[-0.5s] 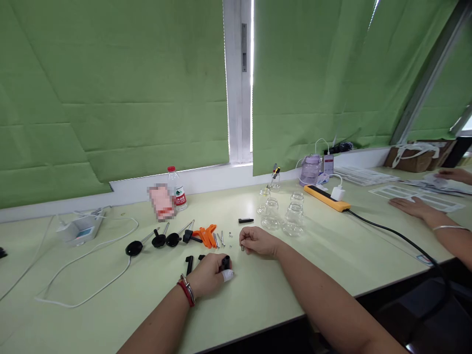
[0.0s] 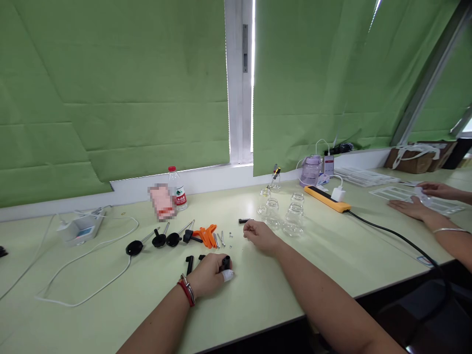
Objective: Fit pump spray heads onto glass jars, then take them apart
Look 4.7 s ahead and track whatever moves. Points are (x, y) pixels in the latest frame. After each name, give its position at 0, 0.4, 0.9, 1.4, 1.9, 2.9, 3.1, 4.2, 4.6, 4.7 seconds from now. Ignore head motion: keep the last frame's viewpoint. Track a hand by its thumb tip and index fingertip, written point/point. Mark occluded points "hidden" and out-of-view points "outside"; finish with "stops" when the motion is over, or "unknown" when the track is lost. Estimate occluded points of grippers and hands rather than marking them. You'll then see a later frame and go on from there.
small metal spring: (246, 241) (248, 237) (247, 245) (245, 245) (229, 254) (233, 261) (233, 266) hidden hidden hidden
right hand: (246, 233)/(245, 235) (246, 238)/(243, 240) (244, 250)/(241, 252) (243, 251)/(241, 255) (231, 254)/(228, 254) (231, 259)/(228, 257) (232, 254)/(228, 256) (232, 274)/(230, 273) (234, 287)/(230, 275) (233, 288)/(231, 275)

